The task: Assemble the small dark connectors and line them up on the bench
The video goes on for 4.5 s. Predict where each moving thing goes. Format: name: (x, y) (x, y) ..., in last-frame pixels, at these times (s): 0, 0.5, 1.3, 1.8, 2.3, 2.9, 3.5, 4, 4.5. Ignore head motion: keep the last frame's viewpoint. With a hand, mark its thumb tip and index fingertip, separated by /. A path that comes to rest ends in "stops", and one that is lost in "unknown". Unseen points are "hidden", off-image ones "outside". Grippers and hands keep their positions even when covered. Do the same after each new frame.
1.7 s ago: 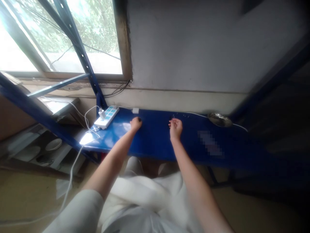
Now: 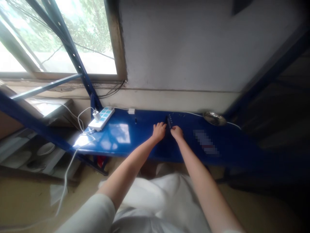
small dark connector: (165, 126) (161, 125) (155, 122) (155, 121) (157, 124) (157, 125) (142, 118) (139, 120) (138, 121)
small metal pin: hidden (170, 127) (162, 124) (159, 125) (158, 126) hidden hidden hidden hidden
left hand: (164, 129)/(167, 125) (160, 127)/(161, 126) (155, 123)/(155, 122) (154, 123)/(155, 120) (156, 125)/(158, 124) (157, 126)/(158, 125) (141, 116)/(142, 117) (138, 120)/(139, 119) (137, 120)/(139, 120)
right hand: (172, 130)/(171, 128) (170, 129)/(170, 128) (163, 127)/(163, 129) (160, 127)/(160, 129) (159, 128)/(159, 129) (159, 129)/(159, 132) (162, 129)/(160, 128) stops

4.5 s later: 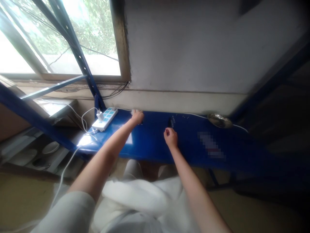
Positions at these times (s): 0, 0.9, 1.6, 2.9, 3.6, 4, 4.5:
small metal pin: hidden hidden hidden (172, 126) (161, 126) stops
left hand: (140, 120)/(142, 121) (141, 119)/(143, 120) (163, 127)/(168, 120) (157, 128)/(156, 127) (154, 125)/(154, 124) (155, 124)/(156, 121) (157, 127)/(157, 126)
right hand: (166, 131)/(165, 130) (167, 131)/(165, 130) (172, 131)/(171, 128) (171, 127)/(173, 128) (162, 129)/(162, 130) (161, 129)/(161, 131) (159, 129)/(159, 130)

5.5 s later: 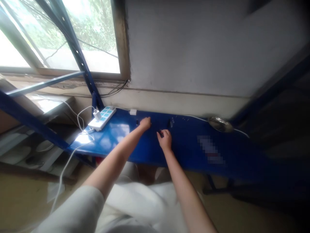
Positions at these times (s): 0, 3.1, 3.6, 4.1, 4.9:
small dark connector: (161, 134) hidden (162, 134) (161, 134) (144, 123)

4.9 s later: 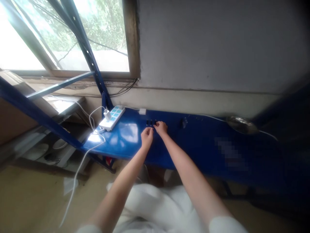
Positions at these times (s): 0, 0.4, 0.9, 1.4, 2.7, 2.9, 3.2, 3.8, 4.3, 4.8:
small dark connector: hidden hidden hidden hidden hidden (182, 126) (180, 125) (172, 125) (175, 131) (176, 133)
small metal pin: hidden hidden hidden (184, 125) (188, 128) (188, 128) (186, 128) (180, 128) (177, 132) hidden
left hand: (152, 129)/(153, 130) (152, 129)/(153, 131) (155, 130)/(156, 132) (154, 131)/(156, 132) (179, 130)/(181, 122) (181, 129)/(181, 126) (177, 126)/(177, 125) (171, 124)/(171, 124) (174, 128)/(172, 128) (164, 130)/(164, 132)
right hand: (155, 125)/(155, 126) (156, 127)/(157, 125) (183, 129)/(184, 129) (182, 127)/(184, 127) (190, 132)/(189, 132) (190, 132)/(190, 133) (189, 132)/(188, 133) (183, 132)/(182, 133) (179, 133)/(177, 132) (174, 133)/(174, 131)

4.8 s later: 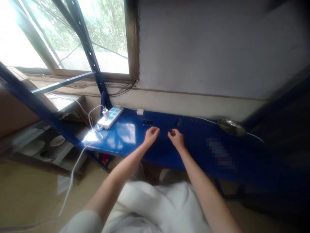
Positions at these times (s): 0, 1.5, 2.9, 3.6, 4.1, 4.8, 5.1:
small dark connector: (170, 132) (155, 123) stops
small dark connector: hidden hidden (187, 126) (160, 130) (153, 130) stops
left hand: (159, 130)/(159, 131) (154, 130)/(155, 134) (154, 130)/(154, 134) (158, 133)/(159, 130) (152, 129)/(152, 129) (154, 129)/(154, 133) (154, 129)/(154, 133)
right hand: (169, 132)/(170, 131) (189, 129)/(187, 130) (188, 127)/(186, 125) (163, 130)/(161, 129) (174, 130)/(174, 129) (178, 127)/(179, 127) (178, 127)/(179, 127)

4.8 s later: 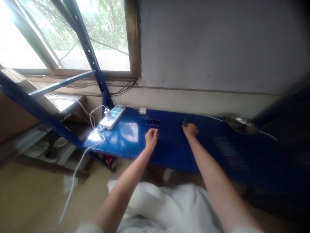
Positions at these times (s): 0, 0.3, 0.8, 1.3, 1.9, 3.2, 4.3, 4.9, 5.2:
small dark connector: (158, 131) (158, 131) (158, 131) (159, 131) (157, 130) (163, 132) (162, 123) stops
small metal pin: hidden (184, 124) (183, 126) (166, 129) (165, 129) (164, 131) hidden hidden hidden
right hand: (183, 125)/(184, 126) (183, 125)/(184, 125) (183, 127)/(184, 128) (170, 131)/(170, 132) (168, 131)/(168, 132) (166, 132)/(165, 132) (162, 126)/(163, 126) (181, 126)/(183, 124) (178, 125)/(186, 123)

